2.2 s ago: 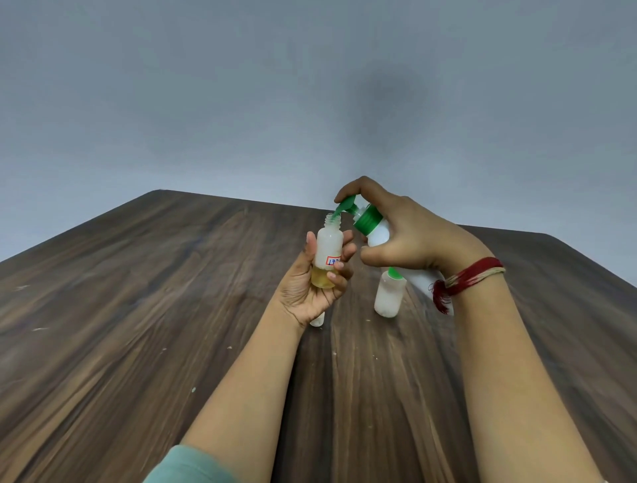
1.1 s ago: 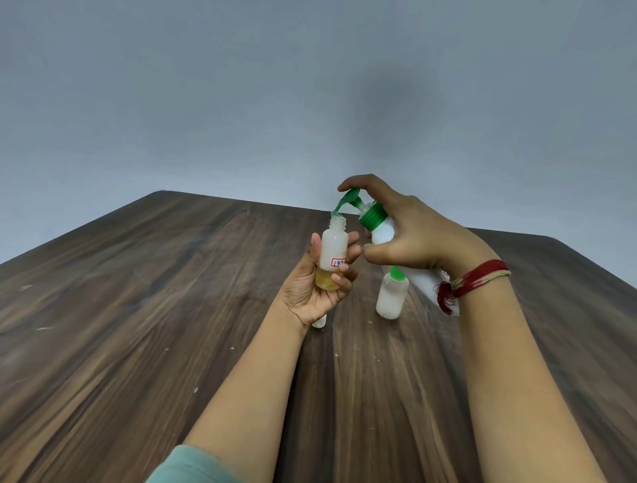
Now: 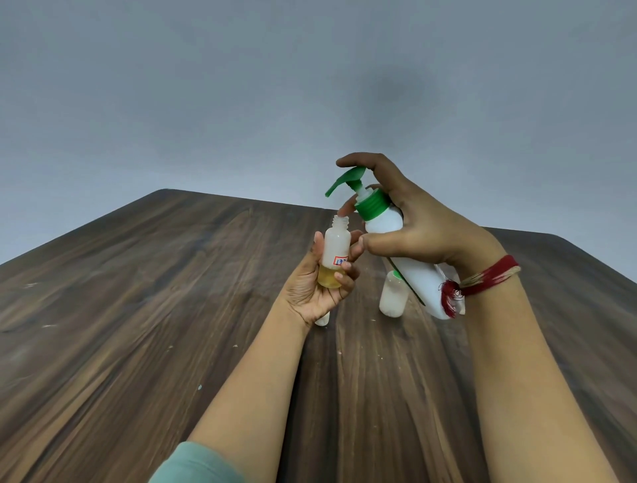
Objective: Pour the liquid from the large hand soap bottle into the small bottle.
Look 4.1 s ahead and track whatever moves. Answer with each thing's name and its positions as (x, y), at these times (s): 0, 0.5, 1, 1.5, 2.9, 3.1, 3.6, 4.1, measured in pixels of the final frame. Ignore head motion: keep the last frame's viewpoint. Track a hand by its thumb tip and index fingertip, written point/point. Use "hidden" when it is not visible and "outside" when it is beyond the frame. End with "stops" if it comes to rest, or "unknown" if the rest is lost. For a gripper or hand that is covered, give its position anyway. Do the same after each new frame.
right hand: (359, 239)/(335, 165) (367, 242)/(342, 175) (369, 242)/(345, 191) (369, 243)/(345, 195) (371, 239)/(348, 180) (370, 242)/(344, 186) (368, 246)/(342, 195) (371, 239)/(349, 179)

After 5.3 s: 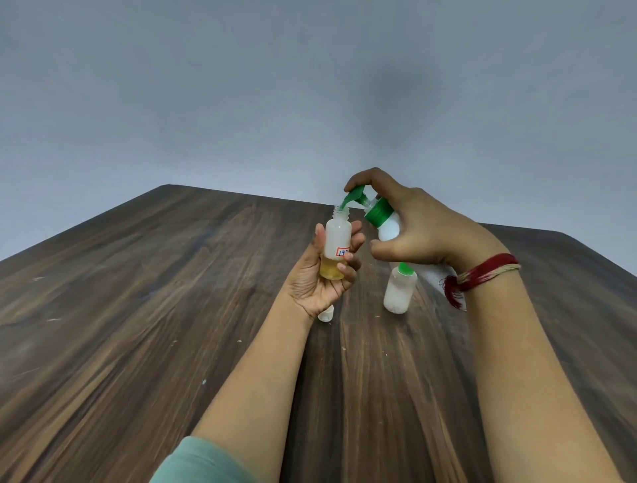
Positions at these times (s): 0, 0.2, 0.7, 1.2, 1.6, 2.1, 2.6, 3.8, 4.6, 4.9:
right hand: (371, 241)/(346, 190) (373, 238)/(351, 192) (375, 236)/(348, 176) (377, 238)/(353, 191) (377, 237)/(353, 185) (364, 231)/(345, 161) (372, 229)/(352, 158) (368, 244)/(340, 189) (372, 241)/(345, 186) (373, 241)/(347, 190)

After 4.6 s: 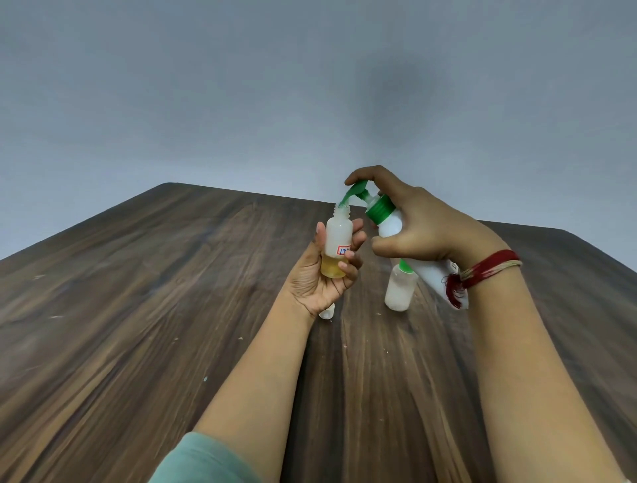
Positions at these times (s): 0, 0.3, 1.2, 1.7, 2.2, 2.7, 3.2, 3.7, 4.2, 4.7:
right hand: (373, 238)/(346, 183) (375, 238)/(349, 187) (376, 235)/(350, 179) (372, 240)/(346, 187) (373, 240)/(348, 190) (373, 243)/(348, 194) (383, 235)/(355, 170) (365, 229)/(347, 156) (377, 228)/(357, 155) (381, 236)/(357, 174)

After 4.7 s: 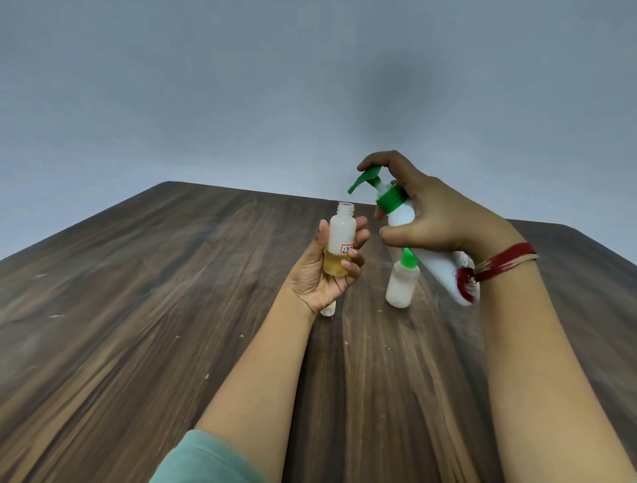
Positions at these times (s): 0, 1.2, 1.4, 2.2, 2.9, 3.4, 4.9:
large white soap bottle with green pump: (428, 246) (419, 248) (420, 247) (425, 245) (421, 249) (422, 248) (412, 249)
right hand: (382, 231)/(357, 169) (376, 236)/(348, 187) (375, 235)/(350, 185) (378, 229)/(354, 169) (377, 235)/(351, 184) (380, 234)/(355, 185) (368, 236)/(341, 168)

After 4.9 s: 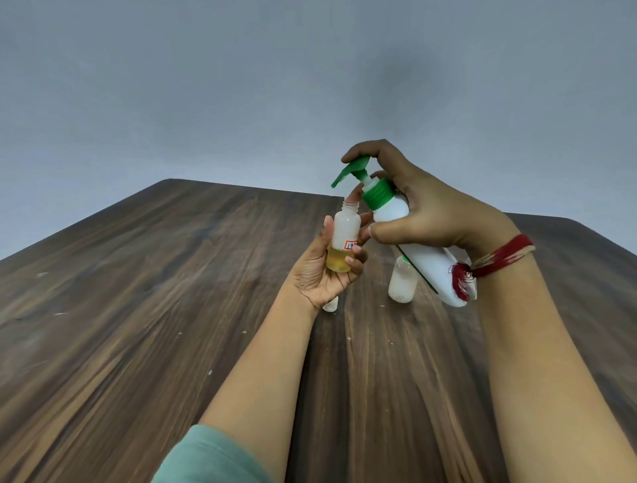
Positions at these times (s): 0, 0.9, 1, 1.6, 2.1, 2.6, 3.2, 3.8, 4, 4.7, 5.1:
large white soap bottle with green pump: (414, 244) (428, 240) (429, 239) (425, 244) (423, 244) (425, 243) (421, 232) (408, 275) (401, 272) (402, 278) (401, 282)
right hand: (370, 231)/(342, 163) (383, 221)/(361, 152) (386, 219)/(364, 151) (378, 229)/(352, 174) (379, 228)/(354, 176) (382, 228)/(358, 177) (387, 206)/(386, 126) (388, 244)/(419, 168) (382, 240)/(413, 165) (365, 252)/(374, 177) (364, 257)/(373, 191)

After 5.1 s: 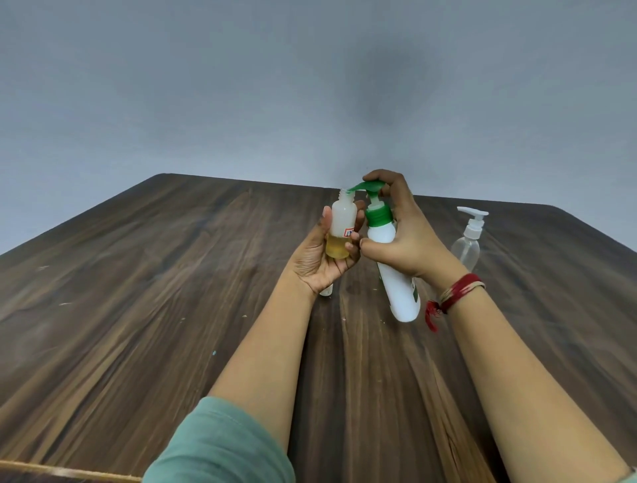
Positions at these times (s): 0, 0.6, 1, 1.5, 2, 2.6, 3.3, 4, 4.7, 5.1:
large white soap bottle with green pump: (391, 263) (391, 265) (394, 267) (393, 267) (390, 268) (385, 268) (386, 268) (386, 265) (392, 267) (431, 274)
left hand: (338, 213)/(367, 213) (341, 213)/(369, 213) (342, 215)/(369, 214) (345, 216)/(370, 215) (342, 213)/(370, 211) (341, 213)/(368, 212) (342, 212)/(369, 213) (341, 214)/(368, 211) (329, 208)/(358, 200) (330, 208)/(350, 198)
right hand: (357, 241)/(363, 179) (357, 241)/(367, 180) (359, 239)/(368, 181) (359, 240)/(367, 182) (356, 239)/(366, 177) (354, 238)/(367, 183) (354, 239)/(364, 184) (355, 237)/(366, 171) (370, 241)/(385, 169) (406, 246)/(442, 178)

